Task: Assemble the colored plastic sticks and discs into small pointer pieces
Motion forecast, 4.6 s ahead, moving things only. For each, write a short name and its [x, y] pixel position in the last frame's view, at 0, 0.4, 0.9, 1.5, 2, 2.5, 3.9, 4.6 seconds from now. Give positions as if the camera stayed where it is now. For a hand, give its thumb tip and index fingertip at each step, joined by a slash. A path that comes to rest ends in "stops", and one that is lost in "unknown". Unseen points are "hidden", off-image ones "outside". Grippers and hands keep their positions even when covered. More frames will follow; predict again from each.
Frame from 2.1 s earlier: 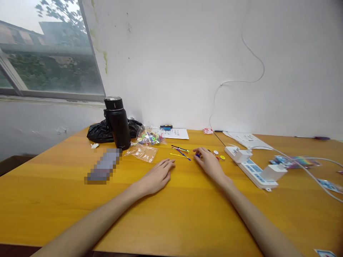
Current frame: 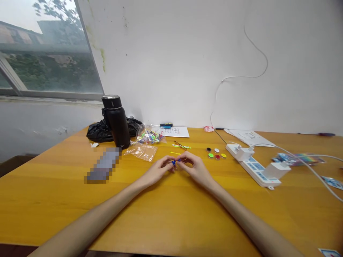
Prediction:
blue plastic disc: [174, 163] [173, 161] [174, 162] [172, 159] [173, 161] [173, 163] [173, 160] [142, 172]
blue plastic stick: [179, 161] [177, 159] [170, 157] [168, 157] [169, 160] [169, 160] [173, 161] [141, 172]
left hand: [175, 164]/[178, 162] [175, 163]/[177, 163] [174, 163]/[178, 160] [174, 163]/[173, 157] [175, 163]/[174, 158] [175, 163]/[173, 158] [174, 160]/[173, 159] [143, 172]/[146, 171]
right hand: [178, 162]/[176, 161] [179, 160]/[176, 158] [178, 162]/[177, 167] [177, 161]/[177, 166] [177, 164]/[176, 167] [176, 167]/[177, 171] [174, 172]/[175, 176] [175, 170]/[175, 177]

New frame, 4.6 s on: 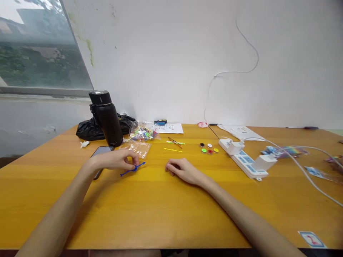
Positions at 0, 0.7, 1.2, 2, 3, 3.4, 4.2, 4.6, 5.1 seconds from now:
yellow plastic disc: [216, 150] [216, 150] hidden hidden [166, 155] stops
yellow plastic stick: [173, 150] [173, 150] [173, 150] [173, 150] [171, 151] [172, 155] [177, 157] stops
left hand: [135, 168]/[138, 167] [166, 172]/[166, 173] [166, 172]/[167, 173] [169, 165]/[169, 159] [165, 156]/[166, 154] stops
right hand: [167, 165]/[168, 172] [170, 164]/[172, 171] [214, 143]/[213, 140] [188, 145]/[187, 144] [176, 158]/[173, 156] [176, 156]/[177, 157] [179, 154]/[178, 157] stops

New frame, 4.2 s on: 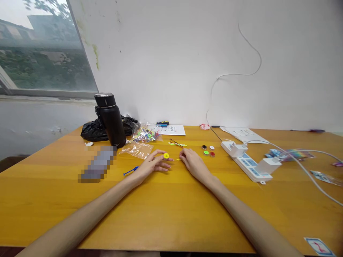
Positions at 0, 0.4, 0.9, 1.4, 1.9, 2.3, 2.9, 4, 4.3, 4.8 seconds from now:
yellow plastic stick: [179, 159] [179, 159] [179, 159] [178, 159] [180, 155] [173, 157] [171, 158] [170, 161] stops
left hand: [166, 155]/[166, 154] [166, 156]/[166, 155] [167, 157]/[166, 155] [167, 158]/[167, 157] [168, 159]/[169, 158] [169, 161]/[171, 160] [169, 161]/[170, 157] [171, 164]/[172, 158] stops
right hand: [181, 156]/[181, 159] [182, 160]/[182, 161] [181, 159]/[183, 161] [181, 155]/[178, 155] [182, 153]/[178, 150] [176, 158]/[175, 159] [175, 158]/[173, 158] [171, 162]/[172, 159] [171, 163]/[172, 159] [171, 165]/[170, 162]

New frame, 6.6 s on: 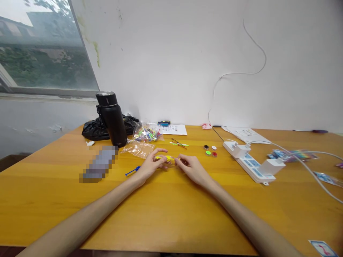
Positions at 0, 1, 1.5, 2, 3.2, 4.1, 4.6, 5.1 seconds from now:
yellow plastic disc: [169, 158] [166, 155] [140, 153] [136, 163] stops
yellow plastic stick: [166, 158] [165, 157] [138, 155] [135, 163] stops
green plastic disc: [208, 152] [208, 152] [208, 152] [208, 152] hidden [166, 158] [166, 159] [165, 156]
green plastic stick: [179, 144] [179, 144] [179, 144] [179, 144] [179, 144] [184, 148] [185, 148] [177, 145]
left hand: [169, 157]/[168, 152] [166, 153]/[166, 151] [144, 154]/[143, 154] [147, 152]/[145, 153] [174, 171]/[173, 167] [170, 162]/[170, 157] [170, 163]/[170, 158] [169, 160]/[167, 156]
right hand: [175, 159]/[179, 167] [171, 168]/[172, 176] [171, 171]/[171, 179] [171, 170]/[172, 178] [174, 164]/[175, 163] [190, 152]/[187, 150] [193, 150]/[193, 152] [185, 149]/[184, 149]

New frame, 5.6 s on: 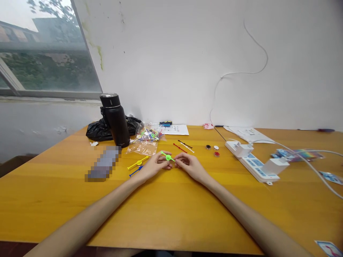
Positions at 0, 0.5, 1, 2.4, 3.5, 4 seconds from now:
green plastic disc: [168, 158] [168, 157] [168, 158] [169, 158] [178, 146] [173, 155]
green plastic stick: [168, 157] [167, 157] [167, 157] [167, 157] [178, 147] [173, 153]
left hand: [172, 161]/[171, 155] [172, 161]/[173, 155] [173, 160]/[172, 155] [172, 159]/[172, 153] [173, 159]/[174, 159] [174, 162]/[172, 162]
right hand: [176, 160]/[174, 160] [175, 161]/[173, 161] [176, 160]/[174, 160] [175, 162]/[172, 162] [177, 159]/[176, 162] [174, 167]/[174, 170]

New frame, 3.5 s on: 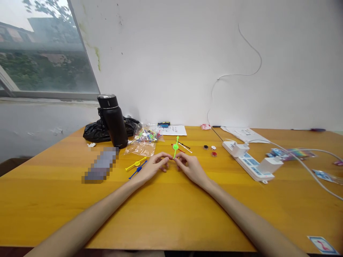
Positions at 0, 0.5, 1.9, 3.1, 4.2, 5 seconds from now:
green plastic disc: [176, 147] [171, 155] [133, 161] stops
green plastic stick: [176, 148] [171, 153] [132, 162] stops
red plastic disc: [214, 153] [214, 153] [214, 153] hidden [169, 164] [167, 161]
red plastic stick: [180, 150] [180, 150] [180, 150] [180, 150] [175, 154] [170, 159]
left hand: [170, 159]/[172, 159] [172, 163]/[170, 163] [135, 159]/[125, 163] [171, 165]/[171, 164] [172, 167]/[172, 162] [170, 162]/[168, 156]
right hand: [175, 160]/[174, 162] [172, 168]/[172, 170] [171, 171]/[171, 174] [187, 154]/[186, 154] [184, 157]/[182, 157] [175, 161]/[174, 164]

